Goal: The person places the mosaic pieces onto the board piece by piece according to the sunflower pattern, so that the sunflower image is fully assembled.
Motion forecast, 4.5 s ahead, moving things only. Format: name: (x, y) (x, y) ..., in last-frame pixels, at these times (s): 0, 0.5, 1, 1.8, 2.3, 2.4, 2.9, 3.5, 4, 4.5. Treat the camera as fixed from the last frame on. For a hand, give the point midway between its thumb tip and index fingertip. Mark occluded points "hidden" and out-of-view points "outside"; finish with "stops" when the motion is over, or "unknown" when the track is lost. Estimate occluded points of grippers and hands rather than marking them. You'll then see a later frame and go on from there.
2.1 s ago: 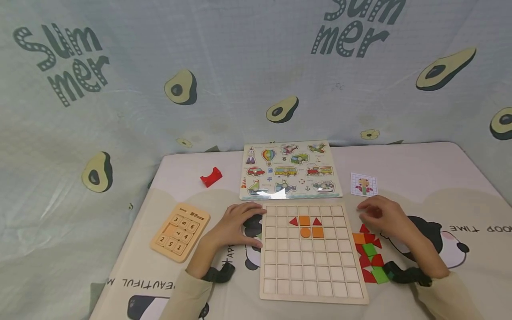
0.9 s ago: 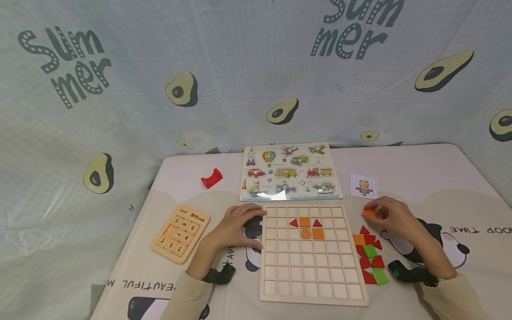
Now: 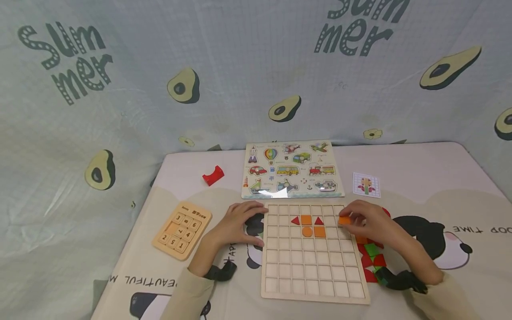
orange square tile: (345, 221) (326, 228) (316, 230) (298, 231) stops
right hand: (339, 223) (319, 230) (309, 232) (293, 236) (292, 235) (292, 235) (304, 234) (330, 231) (350, 232) (355, 240)

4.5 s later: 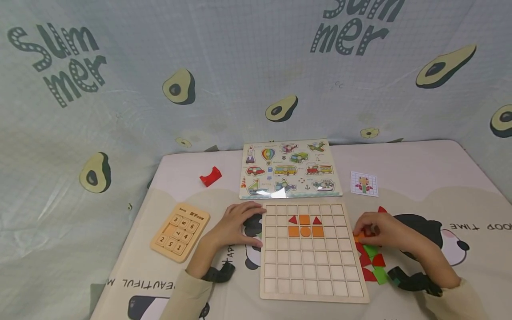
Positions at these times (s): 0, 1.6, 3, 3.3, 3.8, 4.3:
orange square tile: (359, 237) (346, 240) (308, 244) stops
right hand: (354, 239) (337, 243) (304, 248) (304, 247) (316, 241) (340, 233)

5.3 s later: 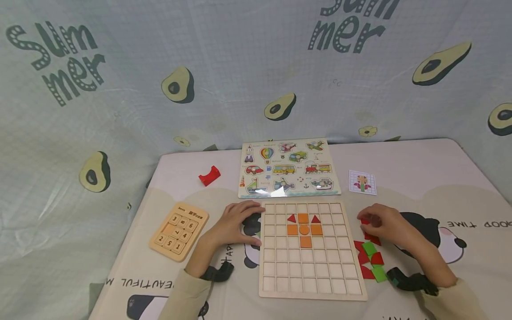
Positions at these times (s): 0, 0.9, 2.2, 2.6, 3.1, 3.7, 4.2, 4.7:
red triangle tile: (365, 221) (361, 224) (319, 239) stops
right hand: (357, 224) (352, 228) (314, 245) (313, 244) (321, 241) (347, 237) (360, 234) (372, 239)

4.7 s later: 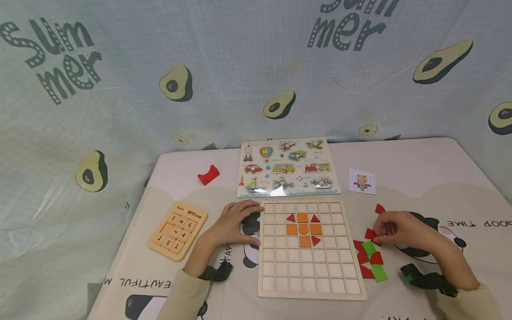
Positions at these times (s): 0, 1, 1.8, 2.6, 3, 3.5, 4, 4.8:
red triangle tile: (376, 241) (377, 232) (376, 229) (349, 232) (332, 237) (310, 239) (296, 238) (295, 239)
right hand: (372, 238) (371, 235) (369, 234) (343, 236) (326, 240) (305, 242) (291, 242) (291, 241)

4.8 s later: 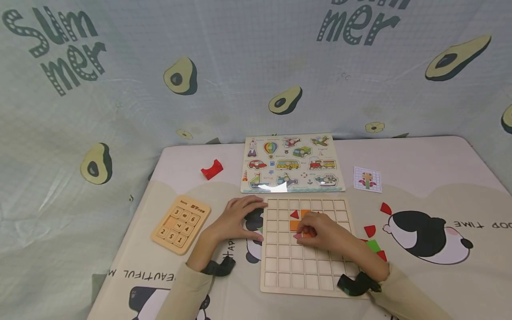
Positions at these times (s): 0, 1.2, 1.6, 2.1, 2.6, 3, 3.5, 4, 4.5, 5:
green square tile: (373, 245) (373, 245) (373, 245) (373, 245) (373, 244) (372, 243) (372, 243) (370, 239) (359, 240) (343, 247)
red quarter-circle tile: (382, 255) (382, 255) (382, 255) (382, 255) (382, 255) (382, 255) (393, 263) stops
right hand: (294, 238) (295, 240) (296, 239) (315, 236) (342, 237) (361, 244) (364, 244) (362, 241) (352, 242) (335, 250)

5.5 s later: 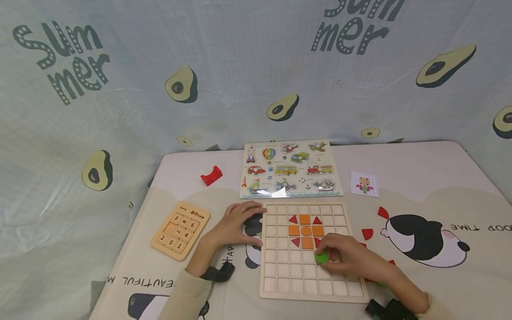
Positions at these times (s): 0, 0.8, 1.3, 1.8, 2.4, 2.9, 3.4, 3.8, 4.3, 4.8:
green square tile: (322, 258) (309, 256) stops
right hand: (315, 261) (306, 261) (312, 259) (333, 257) (362, 263) (373, 268) (374, 269) (373, 267) (372, 265) (365, 266)

